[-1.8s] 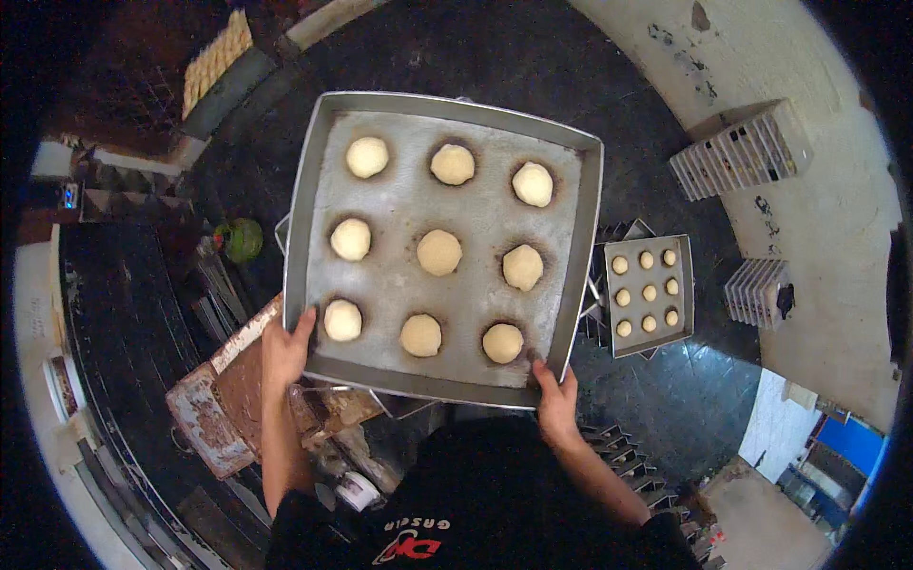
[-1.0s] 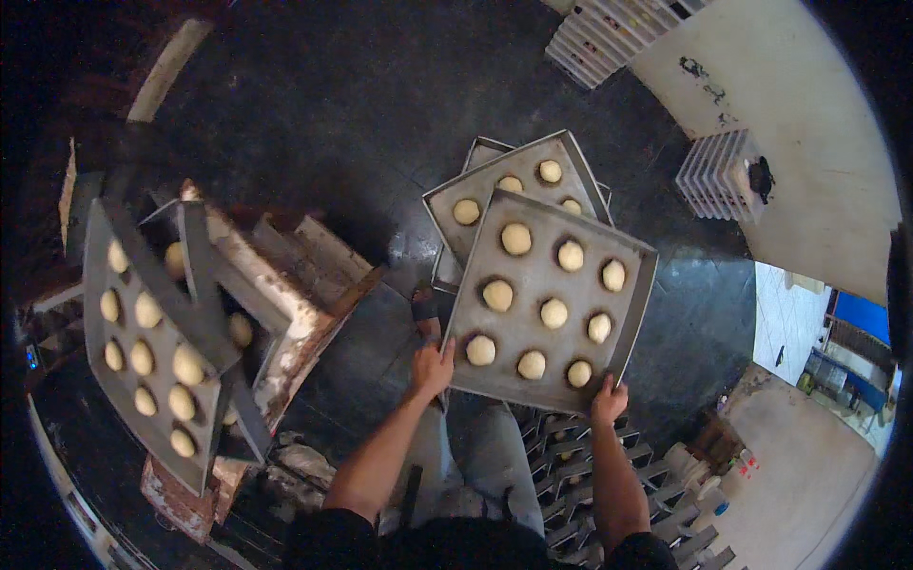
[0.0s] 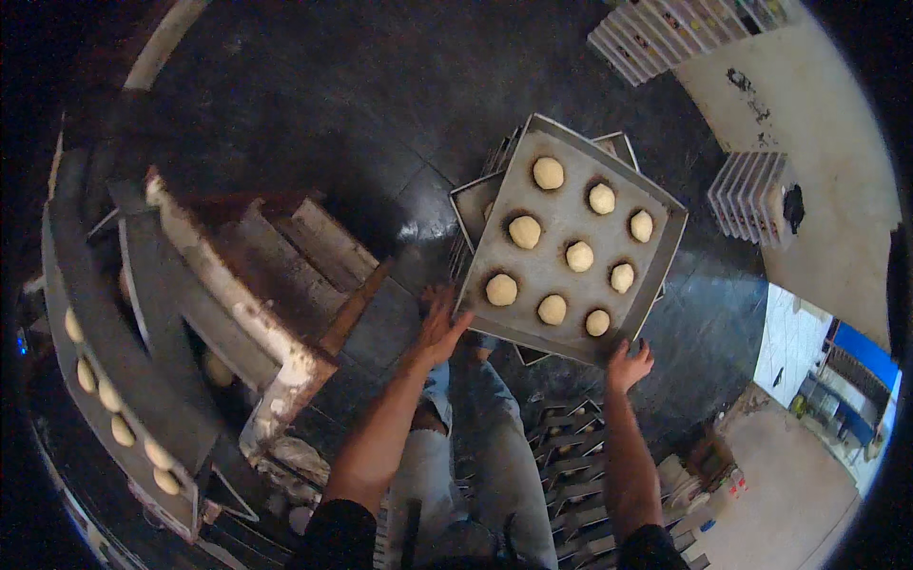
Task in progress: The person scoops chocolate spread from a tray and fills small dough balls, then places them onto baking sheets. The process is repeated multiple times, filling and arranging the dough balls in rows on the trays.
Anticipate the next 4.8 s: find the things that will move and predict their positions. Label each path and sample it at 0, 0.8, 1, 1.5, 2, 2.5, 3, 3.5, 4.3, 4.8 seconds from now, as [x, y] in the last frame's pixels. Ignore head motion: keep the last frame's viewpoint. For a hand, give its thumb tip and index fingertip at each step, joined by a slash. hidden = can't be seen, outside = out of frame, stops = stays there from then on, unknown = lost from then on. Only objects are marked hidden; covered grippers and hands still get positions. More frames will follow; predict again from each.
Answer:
metal spoon: hidden [184, 489] [184, 489] [184, 489] [190, 475] [191, 499] [197, 526] [176, 469] [183, 479] [183, 479]
pale dough ball: hidden [171, 483] [172, 457] outside [234, 568] [223, 549] [216, 549] [204, 558] outside outside
left hand: [467, 314]/[452, 286] [286, 538]/[279, 521] [238, 544]/[231, 529] outside [232, 557]/[223, 556] [227, 541]/[212, 538] [218, 541]/[207, 537] [206, 554]/[196, 547] outside unknown
right hand: [626, 342]/[641, 342] [212, 504]/[201, 494] [178, 445]/[165, 421] outside [210, 471]/[187, 456] [192, 490]/[191, 488] [201, 521]/[200, 517] [184, 465]/[181, 465] outside outside

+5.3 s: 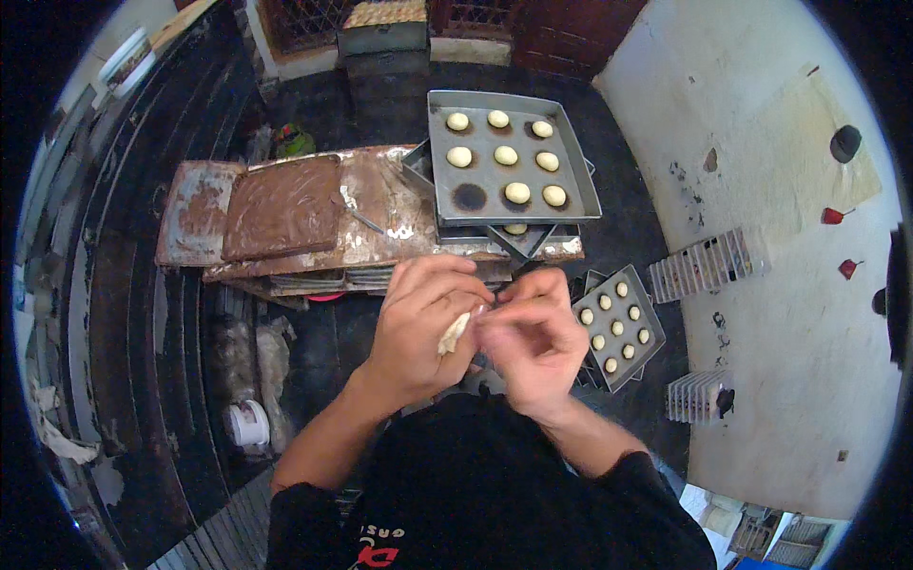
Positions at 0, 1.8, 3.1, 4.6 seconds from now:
metal spoon: [361, 218] [361, 218] [361, 218] [284, 238]
pale dough ball: [454, 333] [475, 196] [465, 195] [465, 195]
pale dough ball: [459, 157] [459, 157] [458, 178] [251, 293]
left hand: [479, 319]/[482, 304] [468, 259]/[456, 249] [442, 205]/[431, 201] [269, 291]/[251, 278]
right hand: [474, 338]/[489, 316] [467, 198]/[462, 188] [461, 181]/[464, 175] [302, 238]/[292, 236]

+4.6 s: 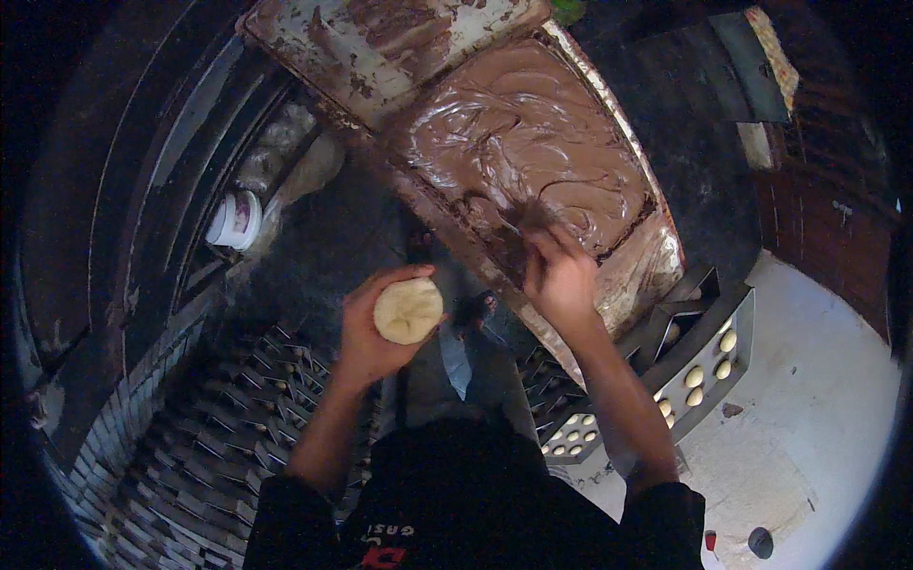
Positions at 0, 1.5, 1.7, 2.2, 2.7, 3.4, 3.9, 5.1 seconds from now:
metal spoon: [511, 225] [590, 295] stops
pale dough ball: [408, 309] [640, 469] [655, 514] outside outside outside [642, 540] [690, 361]
left hand: [434, 318]/[424, 273] [629, 451]/[663, 436] [648, 494]/[683, 487] [627, 553]/[665, 552] outside/[581, 567] outside [632, 550]/[671, 511] [679, 399]/[680, 356]
right hand: [528, 255]/[521, 235] [614, 486]/[645, 477] [646, 511]/[666, 505] outside outside/[600, 553] outside/[644, 566] [654, 534]/[648, 531] [702, 365]/[703, 349]

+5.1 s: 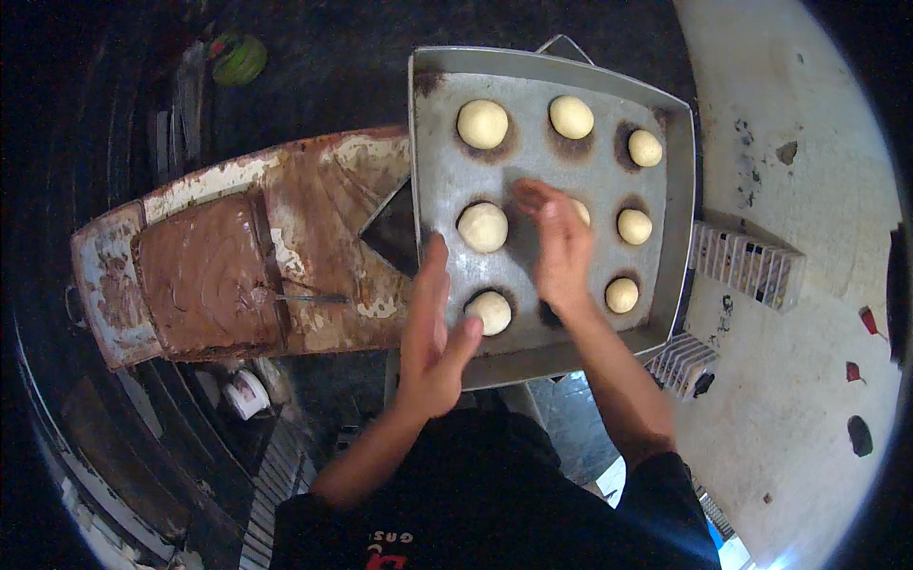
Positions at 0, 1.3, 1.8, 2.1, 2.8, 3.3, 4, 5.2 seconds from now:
metal spoon: [307, 298] [307, 298] [298, 285] [209, 330] [173, 388] [299, 283] [306, 287] [306, 287]
pale dough ball: [482, 124] [405, 454] [264, 436] [215, 425] [191, 412] [194, 426] [398, 525] outside
left hand: [479, 315]/[442, 250] [438, 446]/[408, 418] [278, 432]/[249, 418] [229, 420]/[202, 406] [198, 407]/[176, 395] [206, 426]/[178, 409] [431, 512]/[407, 510] outside
right hand: [532, 205]/[523, 179] [406, 462]/[418, 445] [317, 286]/[312, 276] [238, 332]/[227, 327] [189, 380]/[185, 378] [317, 284]/[314, 281] [409, 534]/[413, 541] outside

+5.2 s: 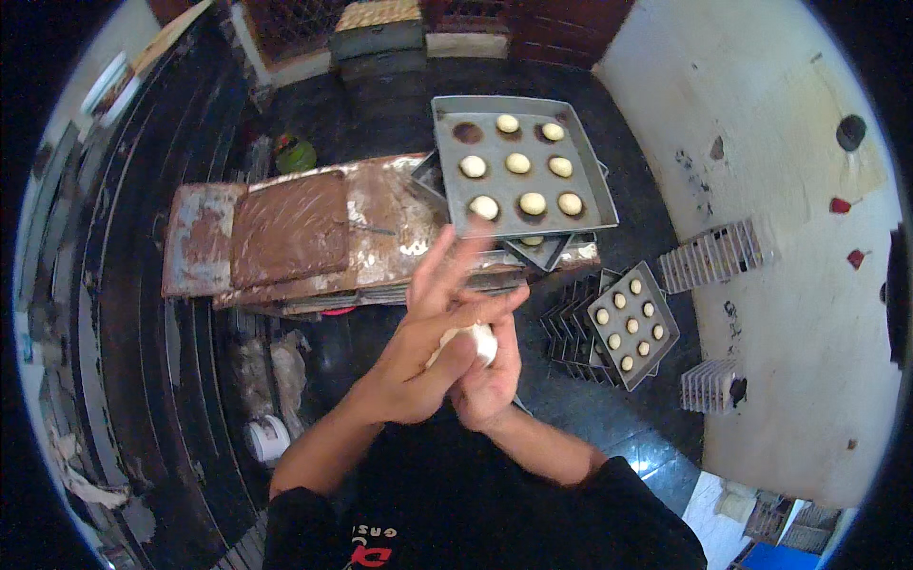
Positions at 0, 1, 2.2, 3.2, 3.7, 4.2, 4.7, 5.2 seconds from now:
metal spoon: [369, 229] [369, 229] [369, 229] [369, 229] [369, 229] [373, 232] [329, 254] [312, 268]
pale dough ball: [471, 346] [646, 252] [464, 135] stops
pale dough ball: [508, 124] [508, 124] [508, 124] [514, 181] [453, 278] [304, 332] [280, 319] [272, 321]
left hand: [495, 341]/[505, 316] [656, 263]/[632, 199] [479, 175]/[467, 161] [502, 165]/[499, 173] [479, 273]/[449, 258] [325, 325]/[302, 311] [299, 315]/[280, 303] [294, 316]/[271, 306]
right hand: [484, 355]/[461, 300] [663, 241]/[646, 238] [465, 141]/[455, 125] [521, 174]/[522, 177] [461, 253]/[464, 240] [388, 241]/[383, 233] [350, 250]/[338, 250] [327, 265]/[325, 262]

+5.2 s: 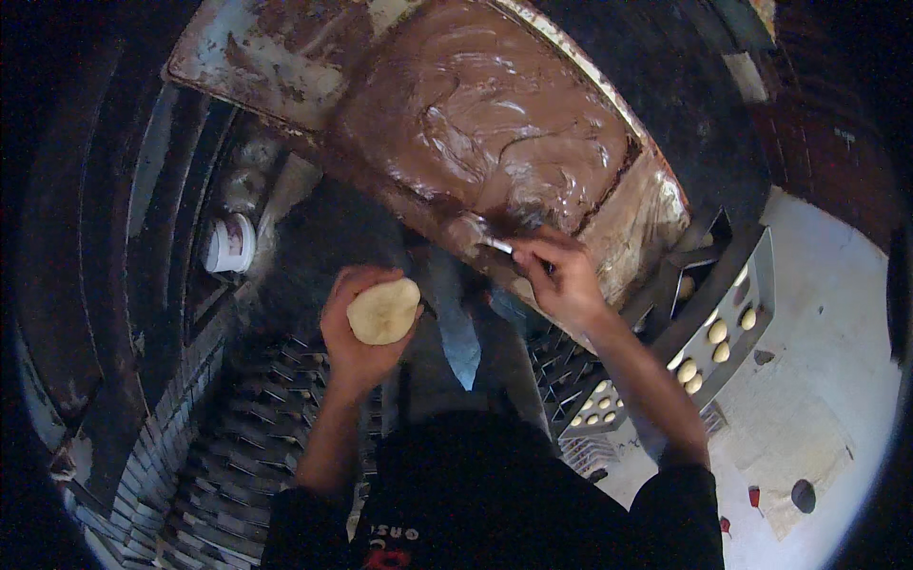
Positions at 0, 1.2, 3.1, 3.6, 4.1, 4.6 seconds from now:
metal spoon: [495, 244] [597, 254] stops
pale dough ball: [382, 311] [663, 459] [626, 560] [675, 549] [684, 524] [698, 490]
left hand: [420, 311]/[390, 272] [647, 430]/[681, 415] [637, 567]/[639, 558] [665, 554]/[684, 542] [677, 520]/[686, 523] [702, 483]/[724, 445]
right hand: [517, 259]/[515, 246] [630, 476]/[659, 464] [625, 558]/[643, 528] [676, 546]/[685, 540] [693, 515]/[694, 511] [705, 481]/[705, 478]

